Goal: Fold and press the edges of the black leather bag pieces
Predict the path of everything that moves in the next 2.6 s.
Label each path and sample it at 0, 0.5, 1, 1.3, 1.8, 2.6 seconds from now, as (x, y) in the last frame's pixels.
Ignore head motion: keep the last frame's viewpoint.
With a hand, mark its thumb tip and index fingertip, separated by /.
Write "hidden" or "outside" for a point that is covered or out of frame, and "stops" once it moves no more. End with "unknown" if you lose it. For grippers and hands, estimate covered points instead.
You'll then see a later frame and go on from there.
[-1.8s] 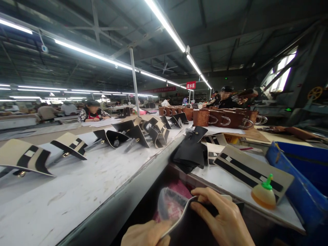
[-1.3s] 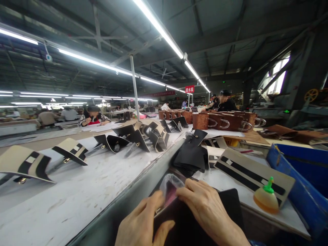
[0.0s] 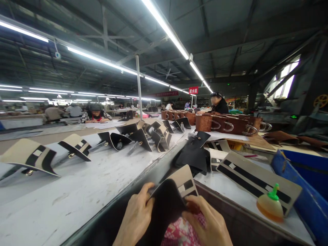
black and beige leather bag piece: (168, 202) (181, 209) (194, 219) (191, 217) (192, 205) (193, 210)
left hand: (150, 196)/(156, 187) (155, 218)/(168, 202) (164, 232)/(179, 214) (159, 217)/(173, 204) (157, 198)/(167, 199) (165, 192)/(176, 190)
right hand: (188, 206)/(187, 199) (204, 184)/(202, 187) (209, 182)/(210, 189) (215, 181)/(217, 186) (216, 179)/(217, 178) (213, 180)/(214, 185)

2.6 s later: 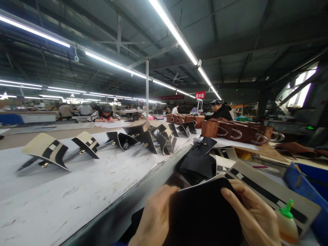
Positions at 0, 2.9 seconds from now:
black and beige leather bag piece: (200, 217) (167, 217)
left hand: (171, 196)/(182, 195) (151, 169)/(183, 181)
right hand: (221, 188)/(222, 193) (193, 203)/(198, 211)

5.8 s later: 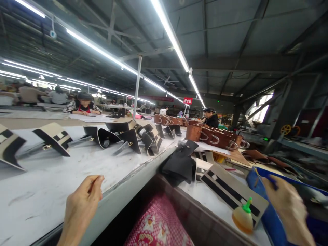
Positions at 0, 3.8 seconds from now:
black and beige leather bag piece: (7, 146) (156, 233)
left hand: (103, 179)/(102, 185) (144, 216)/(146, 210)
right hand: (260, 173)/(257, 176) (171, 218)/(163, 215)

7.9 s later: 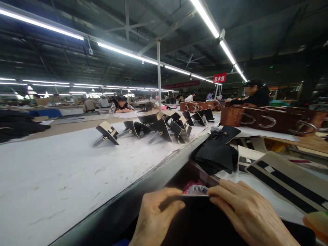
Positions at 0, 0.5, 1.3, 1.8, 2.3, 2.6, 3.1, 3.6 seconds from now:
black and beige leather bag piece: (197, 222) (192, 222) (203, 217) (212, 217) (204, 215) (206, 214) (217, 219) (225, 224)
left hand: (181, 200)/(186, 195) (175, 196)/(178, 198) (180, 192)/(187, 179) (188, 206)/(203, 200) (180, 199)/(190, 192) (182, 199)/(193, 192) (186, 209)/(204, 199) (197, 212)/(211, 214)
right hand: (214, 192)/(209, 196) (211, 193)/(206, 198) (230, 212)/(228, 209) (245, 202)/(237, 201) (247, 210)/(244, 210) (246, 209)/(244, 210) (252, 202)/(251, 213) (260, 200)/(264, 216)

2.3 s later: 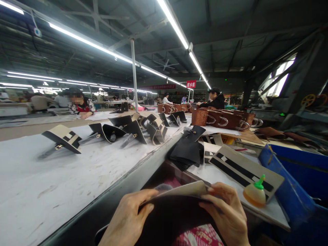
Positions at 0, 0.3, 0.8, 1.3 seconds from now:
black and beige leather bag piece: (172, 212) (174, 211) (182, 212) (187, 215)
left hand: (150, 202)/(160, 193) (151, 202)/(162, 192) (154, 211)/(170, 196) (163, 211)/(175, 210)
right hand: (204, 197)/(203, 197) (205, 196)/(203, 198) (208, 190)/(208, 198) (212, 187)/(215, 199)

